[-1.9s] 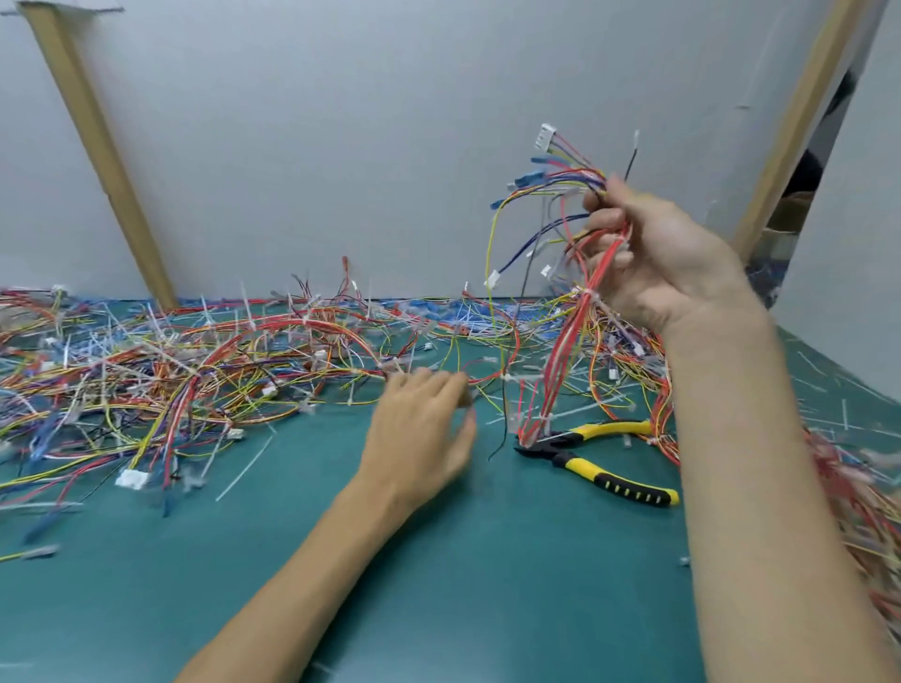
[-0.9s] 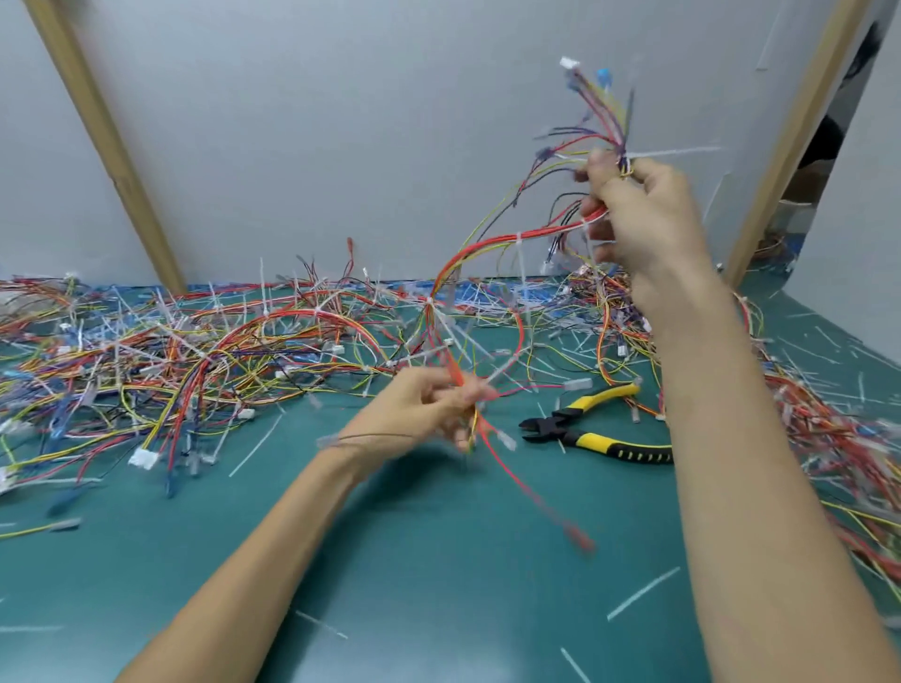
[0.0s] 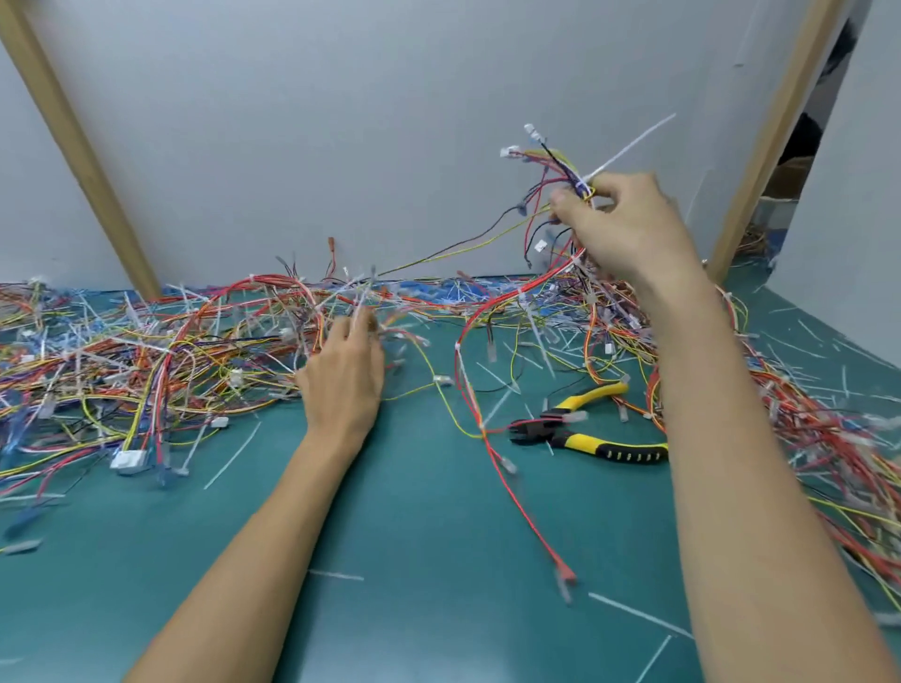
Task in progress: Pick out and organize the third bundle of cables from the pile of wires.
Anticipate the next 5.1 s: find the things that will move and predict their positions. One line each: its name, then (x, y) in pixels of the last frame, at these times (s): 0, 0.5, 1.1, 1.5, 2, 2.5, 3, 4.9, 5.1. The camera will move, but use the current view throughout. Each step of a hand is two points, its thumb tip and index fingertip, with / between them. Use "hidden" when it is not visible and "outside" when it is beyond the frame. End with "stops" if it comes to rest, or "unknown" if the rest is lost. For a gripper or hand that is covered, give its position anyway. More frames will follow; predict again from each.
red and yellow wire harness with white zip ties: (472, 324) (469, 367) (522, 449) (553, 443) (558, 432) (569, 435) (539, 407) (507, 432) (515, 425)
looped red and multicolored wire harness: (239, 286) (239, 286) (239, 286) (239, 286) (239, 286) (239, 286) (239, 286) hidden (245, 250)
left hand: (374, 338)/(366, 323) (383, 384)/(391, 352) (416, 431)/(443, 426) (477, 388)/(467, 354) (379, 408)/(384, 392) (372, 396)/(330, 312) (372, 401)/(382, 393) unknown
right hand: (553, 184)/(554, 215) (503, 292)/(502, 293) (523, 372)/(531, 398) (552, 361)/(544, 340) (575, 353)/(563, 336) (576, 353)/(573, 323) (415, 460)/(436, 452) (440, 501)/(459, 511) (442, 464)/(455, 480)

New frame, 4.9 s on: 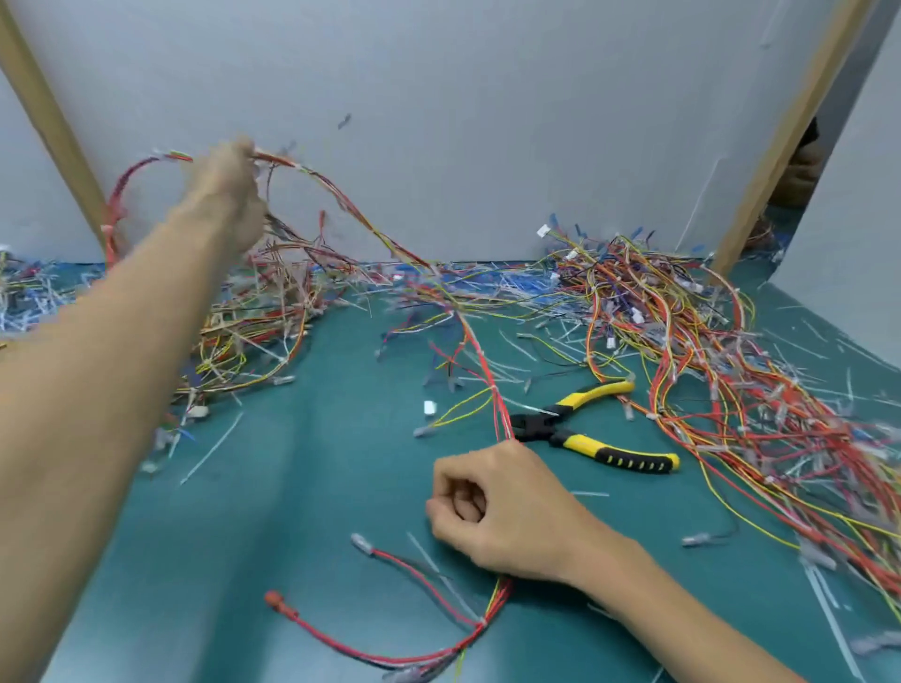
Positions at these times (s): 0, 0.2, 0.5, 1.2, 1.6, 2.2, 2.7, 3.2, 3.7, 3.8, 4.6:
red and yellow wire harness with white zip ties: (504, 430) (513, 422) (541, 469) (555, 462) (547, 492) (547, 512) (537, 509) (536, 546) (530, 542) (530, 537) (512, 544)
looped red and multicolored wire harness: hidden (228, 226) (248, 244) (232, 182) (199, 263) (191, 240) stops
right hand: (433, 503)/(453, 515) (435, 464)/(450, 481) (488, 315)/(495, 331) (570, 331)/(549, 309) (513, 360)/(500, 349) (505, 391)/(496, 386) (518, 385)/(501, 374) (435, 399)/(426, 433) (432, 410)/(425, 419) stops

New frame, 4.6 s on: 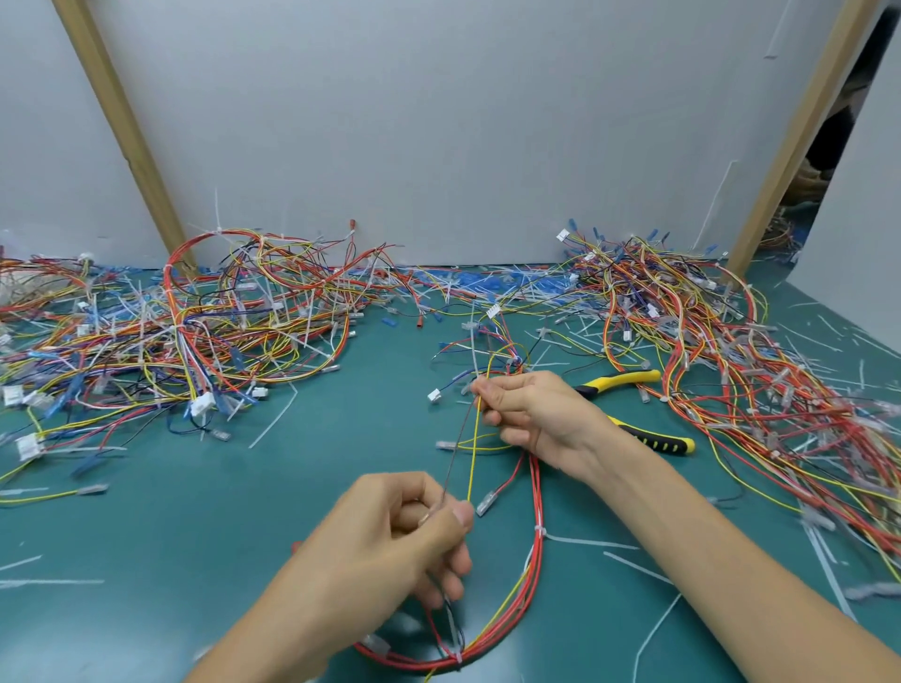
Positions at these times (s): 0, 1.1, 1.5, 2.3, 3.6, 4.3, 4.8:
red and yellow wire harness with white zip ties: (536, 500) (546, 476) (548, 449) (344, 412) (352, 437) (351, 453) (325, 442)
left hand: (468, 498)/(453, 535) (498, 496)/(472, 537) (397, 338)/(414, 375) (447, 272)/(422, 300) (521, 383)/(527, 388) (483, 363)/(478, 363) (456, 373)/(454, 308)
right hand: (467, 390)/(464, 397) (463, 358)/(463, 350) (491, 325)/(473, 321) (520, 293)/(511, 316) (544, 389)/(555, 408) (598, 404)/(616, 424) (628, 447)/(651, 468)

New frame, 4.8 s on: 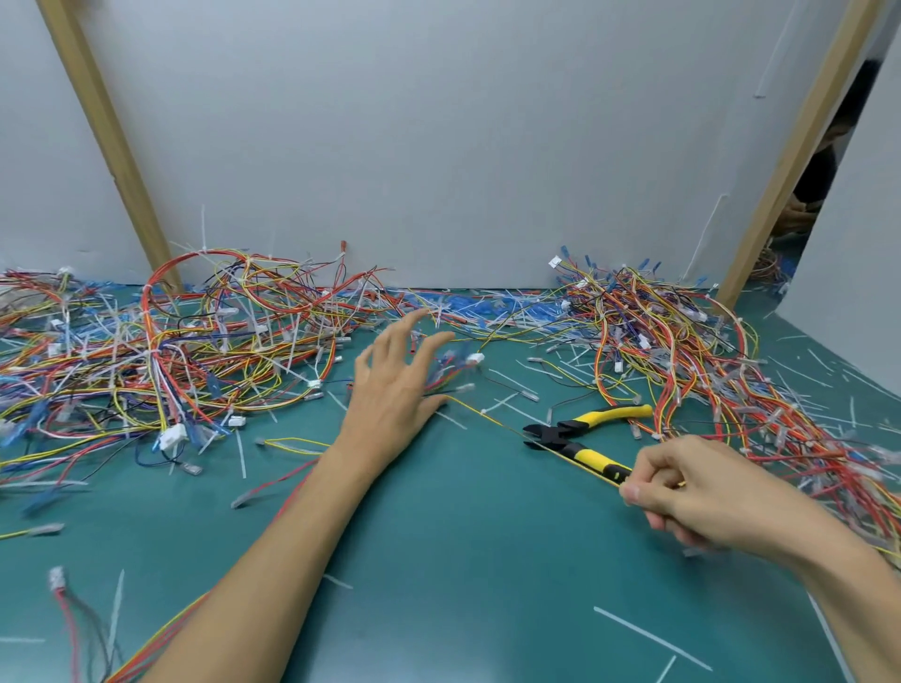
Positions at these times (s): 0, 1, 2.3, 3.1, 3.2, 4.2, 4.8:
red and yellow wire harness with white zip ties: (303, 479) (287, 481) (275, 492) (322, 456) (341, 455) (496, 477) (512, 500)
left hand: (444, 403)/(443, 337) (419, 376)/(424, 371) (450, 406)/(457, 394) (399, 326)/(387, 333) (400, 312)/(398, 311) (491, 420)/(518, 366) (478, 374)/(476, 395)
right hand: (620, 489)/(643, 513) (460, 406)/(472, 428) (474, 401)/(479, 420) (562, 366)/(552, 381) (597, 365)/(580, 366) (545, 362)/(516, 371) (510, 387)/(506, 389)

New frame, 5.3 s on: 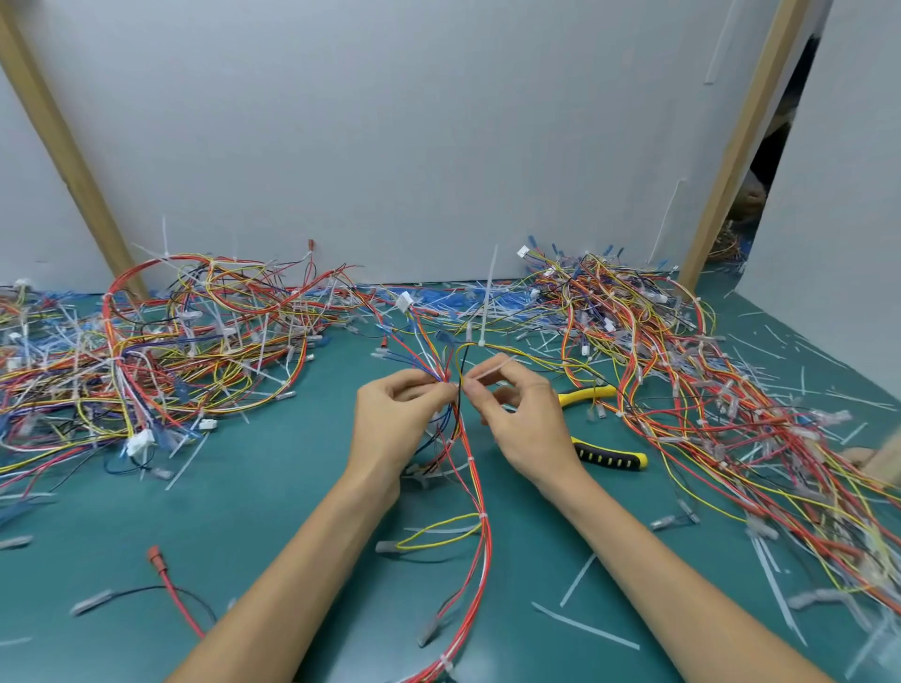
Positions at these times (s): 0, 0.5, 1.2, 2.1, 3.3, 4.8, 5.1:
red and yellow wire harness with white zip ties: (476, 486) (474, 494) (464, 491) (468, 488) (448, 465) (465, 468) (463, 455)
left hand: (455, 391)/(450, 389) (457, 389)/(446, 396) (444, 400)/(439, 386) (453, 364)/(445, 376) (463, 392)/(475, 376) (421, 372)/(426, 387) (416, 369)/(418, 354)
right hand: (464, 378)/(465, 384) (456, 390)/(475, 408) (486, 355)/(484, 350) (464, 379)/(465, 382) (477, 380)/(469, 374) (448, 412)/(438, 390) (474, 392)/(464, 369)

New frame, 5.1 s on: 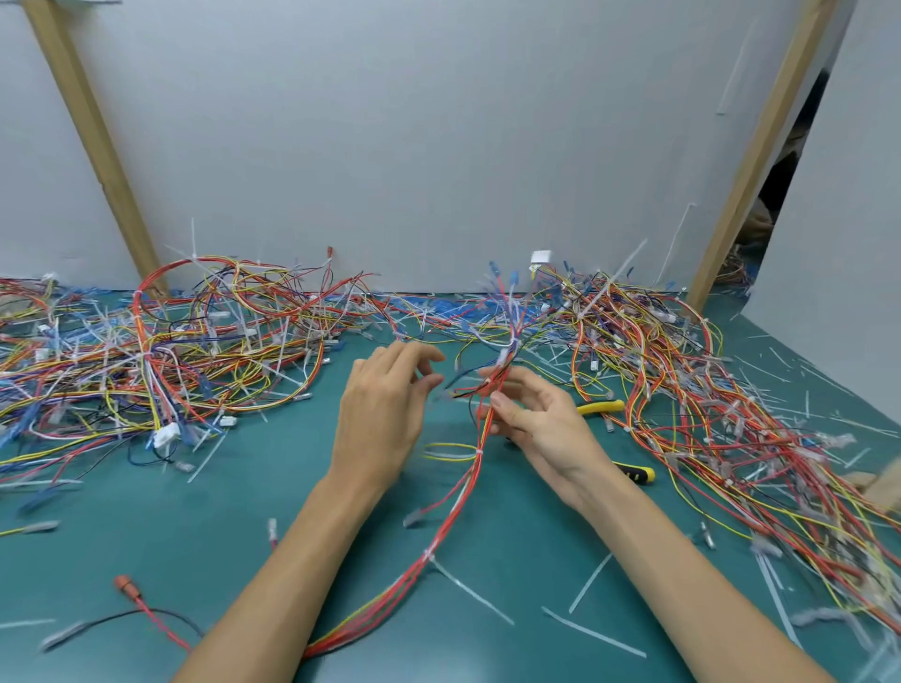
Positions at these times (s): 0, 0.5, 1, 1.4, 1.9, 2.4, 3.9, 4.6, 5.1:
red and yellow wire harness with white zip ties: (476, 462) (483, 457) (477, 461) (469, 469) (465, 457) (466, 458) (460, 464) (450, 460) (458, 426)
left hand: (433, 376)/(436, 362) (469, 406)/(479, 396) (464, 396)/(456, 419) (450, 394)/(438, 405) (452, 373)/(439, 394) (442, 371)/(442, 373) (437, 419)/(440, 417) (444, 428)/(445, 473) (468, 406)/(474, 398)
right hand: (489, 401)/(479, 378) (502, 390)/(499, 372) (484, 400)/(471, 387) (481, 402)/(467, 400) (470, 408)/(456, 387) (461, 427)/(455, 430) (466, 419)/(454, 424) (477, 410)/(470, 375) (500, 374)/(477, 372)

